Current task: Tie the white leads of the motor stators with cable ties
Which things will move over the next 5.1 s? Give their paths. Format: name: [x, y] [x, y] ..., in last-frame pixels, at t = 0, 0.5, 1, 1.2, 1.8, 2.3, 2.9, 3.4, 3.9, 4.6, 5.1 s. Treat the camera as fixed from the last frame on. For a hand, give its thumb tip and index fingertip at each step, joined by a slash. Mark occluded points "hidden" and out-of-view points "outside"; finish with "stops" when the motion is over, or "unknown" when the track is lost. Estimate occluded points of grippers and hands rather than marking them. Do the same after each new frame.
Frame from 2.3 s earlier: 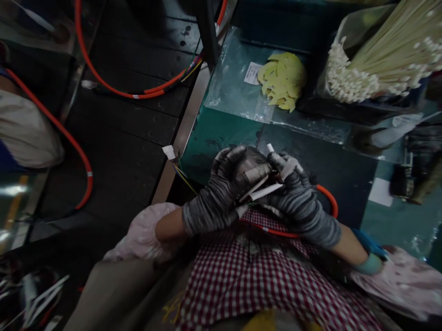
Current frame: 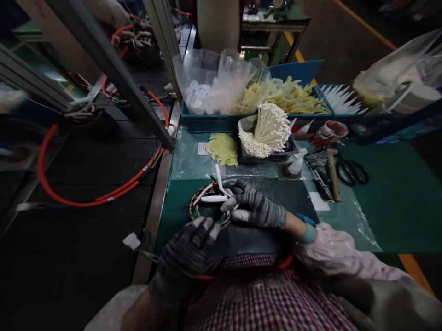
motor stator with white leads and orange cable: [210, 206] [212, 207] [216, 205] [214, 206] [213, 205] [214, 205] [215, 205] [214, 205] [216, 210] [216, 201] [218, 201]
white cable tie: hidden hidden hidden [242, 217] [220, 206] [227, 222] [231, 215] [228, 209] [232, 199] [236, 187] [238, 187]
left hand: [199, 237]/[218, 226] [223, 222]/[217, 227] [227, 220]/[221, 221] [228, 222]/[222, 221] [227, 225]/[226, 222] [230, 225]/[228, 217] [228, 224]/[229, 220] [227, 227]/[225, 222] [202, 229]/[211, 226] [226, 217]/[222, 217] [225, 221]/[222, 217]
right hand: [230, 219]/[223, 214] [269, 154]/[274, 146] unknown

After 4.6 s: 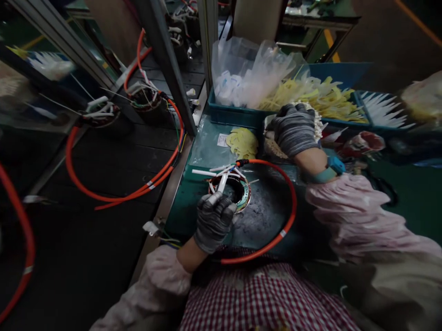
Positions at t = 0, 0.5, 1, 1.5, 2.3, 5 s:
motor stator with white leads and orange cable: [230, 191] [231, 191] [232, 191] [233, 190] [230, 191] [242, 213]
white cable tie: [253, 181] [254, 182] [256, 182] [257, 181] [255, 180] [257, 242]
white cable tie: hidden [285, 130] [265, 213] [254, 212] [239, 212] [250, 255]
small plastic glue bottle: [318, 172] [318, 172] [318, 172] [318, 172] [318, 172] [259, 240]
left hand: [237, 209]/[235, 207] [235, 212]/[234, 207] [234, 214]/[234, 208] [237, 215]/[234, 208] [237, 214]/[236, 206] [237, 234]/[240, 202]
right hand: [267, 133]/[268, 131] [289, 124]/[284, 123] [301, 194]/[294, 185] unknown

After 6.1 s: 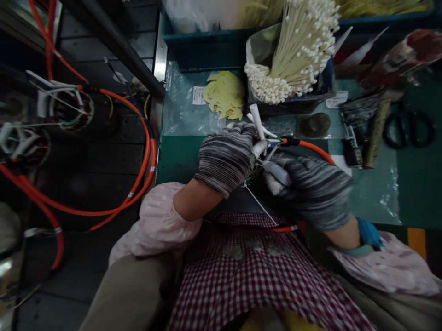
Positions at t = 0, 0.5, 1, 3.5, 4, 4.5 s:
motor stator with white leads and orange cable: [249, 154] [252, 154] [241, 161] hidden hidden hidden
white cable tie: hidden [278, 169] [270, 180] hidden hidden hidden
white cable tie: [260, 204] [257, 196] [227, 208] hidden hidden hidden
small plastic glue bottle: [276, 172] [323, 154] [322, 117] stops
left hand: [265, 140]/[251, 134] [267, 133]/[250, 128] [246, 171]/[232, 129] unknown
right hand: [264, 175]/[268, 169] [317, 155]/[315, 143] [355, 120]/[378, 87] [143, 313]/[147, 283] [137, 182]/[133, 191] [194, 189]/[186, 187]

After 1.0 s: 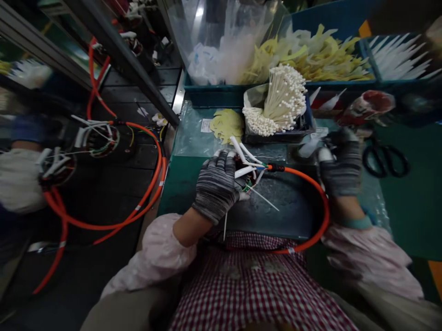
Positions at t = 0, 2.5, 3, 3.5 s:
right hand: [332, 152]/[344, 129] [137, 324]/[141, 299] [147, 195]/[142, 203] [196, 205]/[188, 202]

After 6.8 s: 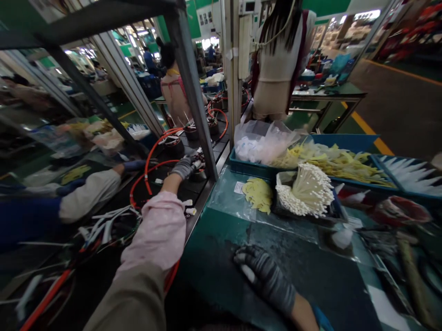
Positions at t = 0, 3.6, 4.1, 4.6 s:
motor stator with white leads and orange cable: hidden hidden [272, 249] [257, 257]

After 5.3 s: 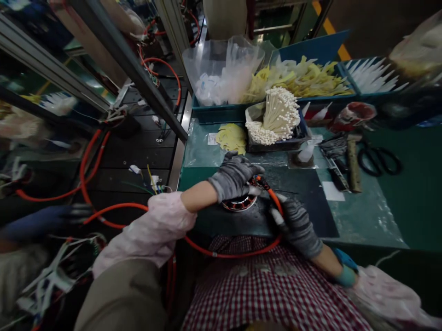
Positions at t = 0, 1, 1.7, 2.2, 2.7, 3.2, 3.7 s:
motor stator with white leads and orange cable: [238, 191] [235, 189] [234, 191] [236, 191] [238, 190] [236, 188] [242, 208]
yellow insulating paper piece: hidden hidden [229, 141] [226, 155] hidden hidden hidden
left hand: [257, 192]/[260, 172] [277, 212]/[270, 191] [237, 139]/[227, 139] [224, 167]/[227, 151] [238, 210]/[250, 201] [218, 187]/[215, 172] [240, 224]/[240, 189]
right hand: [274, 207]/[271, 192] [275, 199]/[276, 198] [249, 202]/[239, 195] unknown

